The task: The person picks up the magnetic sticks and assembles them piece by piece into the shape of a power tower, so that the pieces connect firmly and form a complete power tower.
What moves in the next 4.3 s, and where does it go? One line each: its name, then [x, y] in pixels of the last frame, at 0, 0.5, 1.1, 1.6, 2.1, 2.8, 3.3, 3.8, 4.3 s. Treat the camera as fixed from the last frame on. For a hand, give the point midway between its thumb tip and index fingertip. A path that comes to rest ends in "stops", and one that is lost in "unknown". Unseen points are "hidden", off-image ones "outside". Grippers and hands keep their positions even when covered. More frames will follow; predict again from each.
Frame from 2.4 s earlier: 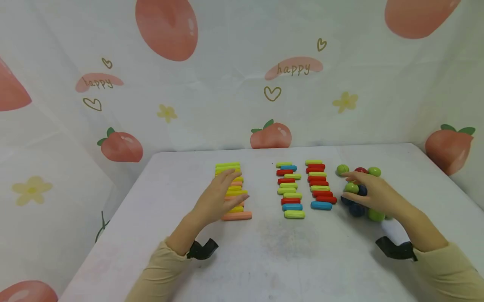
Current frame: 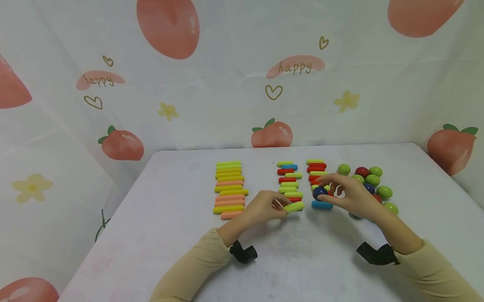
short lime-green magnetic stick: [293, 206] [291, 209] [281, 226] [264, 217] [262, 218] [265, 219] [267, 220] [275, 230] [280, 232]
dark blue magnetic ball: [320, 194] [306, 199] [290, 208] [269, 198] [266, 198] [267, 199] [269, 201] [269, 210] [269, 215]
left hand: [288, 212] [287, 214] [287, 209] [267, 200] [264, 200] [266, 202] [268, 203] [278, 212] [278, 212]
right hand: [317, 192] [305, 198] [293, 202] [296, 206] [297, 211] [299, 207] [296, 205] [294, 206] [302, 199]

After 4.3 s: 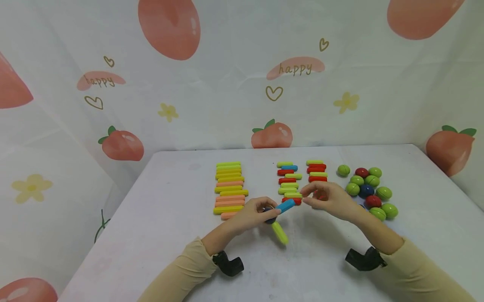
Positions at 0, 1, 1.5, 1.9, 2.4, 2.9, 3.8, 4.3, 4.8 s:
short lime-green magnetic stick: [280, 232] [277, 230] [281, 230] [284, 234] [290, 238] [294, 242] [289, 240] stops
dark blue magnetic ball: [269, 216] [265, 216] [268, 216] [270, 219] [274, 230] [275, 240] [271, 241] stops
short light blue magnetic stick: [285, 206] [279, 203] [281, 203] [283, 207] [284, 215] [279, 223] [272, 223] stops
dark blue magnetic ball: [358, 210] [357, 211] [329, 198] [303, 196] [293, 200] [284, 205] [272, 203] stops
left hand: [278, 212] [271, 210] [274, 211] [276, 214] [277, 223] [279, 211] [272, 207] stops
right hand: [302, 199] [351, 212] [328, 199] [304, 194] [294, 197] [284, 203] [295, 198] [293, 206] [296, 204]

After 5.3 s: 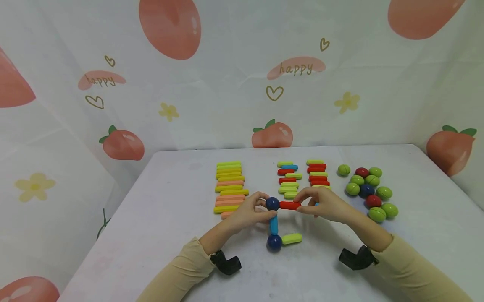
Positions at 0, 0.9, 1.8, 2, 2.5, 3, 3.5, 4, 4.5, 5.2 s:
short lime-green magnetic stick: [292, 239] [297, 239] [297, 239] [297, 239] [297, 239] [297, 239] [297, 239] [295, 238] [296, 236] [295, 225]
dark blue magnetic ball: [275, 242] [283, 248] [283, 248] [283, 248] [283, 248] [283, 248] [284, 250] [282, 249] [282, 249] [294, 244]
short light blue magnetic stick: [274, 224] [274, 231] [274, 231] [274, 231] [274, 231] [274, 231] [273, 233] [272, 232] [271, 232] [279, 232]
dark blue magnetic ball: [272, 204] [264, 212] [264, 212] [264, 212] [264, 212] [264, 212] [263, 215] [260, 214] [260, 214] [263, 220]
short red magnetic stick: [290, 206] [282, 207] [282, 207] [282, 207] [282, 207] [282, 207] [280, 209] [278, 208] [278, 208] [280, 212]
green magnetic ball: [352, 189] hidden [352, 190] [347, 188] [311, 198] [300, 202] [296, 203] [294, 201] [292, 201] [296, 206]
left hand: [272, 207] [273, 213] [273, 213] [273, 214] [273, 213] [273, 213] [272, 215] [270, 215] [270, 215] [272, 219]
right hand: [295, 209] [332, 182] [347, 190] [342, 188] [310, 197] [298, 201] [300, 203] [297, 234] [296, 237] [295, 216]

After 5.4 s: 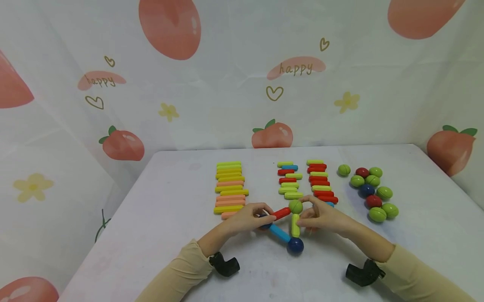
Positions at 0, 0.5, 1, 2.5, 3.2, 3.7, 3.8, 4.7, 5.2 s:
green magnetic ball: [296, 206] [299, 209] [302, 213] stops
short lime-green magnetic stick: [293, 195] [293, 195] [293, 195] [293, 193] [273, 210] stops
short lime-green magnetic stick: [288, 190] [288, 190] [288, 190] [288, 190] [288, 190] [288, 190] [288, 190] [288, 191] [301, 193]
right hand: [296, 214] [297, 211] [299, 216] [297, 194] [271, 209] [281, 195] [288, 189] [290, 194] [302, 190]

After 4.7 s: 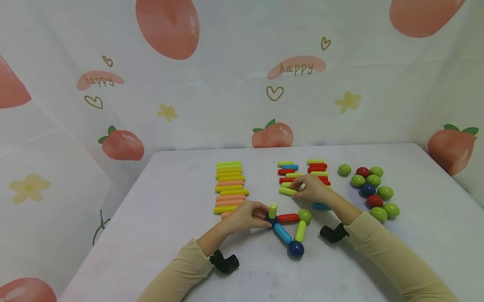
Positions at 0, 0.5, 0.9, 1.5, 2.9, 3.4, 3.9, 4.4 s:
short lime-green magnetic stick: [288, 191] [301, 193] [308, 207] stops
short lime-green magnetic stick: [287, 185] [287, 185] [287, 185] [287, 185] [293, 183] [298, 196] [300, 236] [298, 239]
right hand: [290, 194] [302, 191] [309, 203] [308, 204] [297, 185] [303, 196] [298, 236] [295, 240]

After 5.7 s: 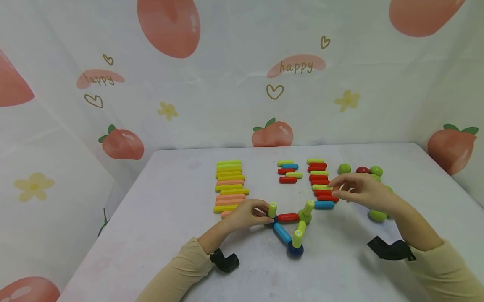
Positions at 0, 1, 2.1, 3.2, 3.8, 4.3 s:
green magnetic ball: hidden [356, 180] [277, 199] stops
right hand: [332, 193] [353, 180] [277, 200] [323, 162] [341, 162] [343, 167]

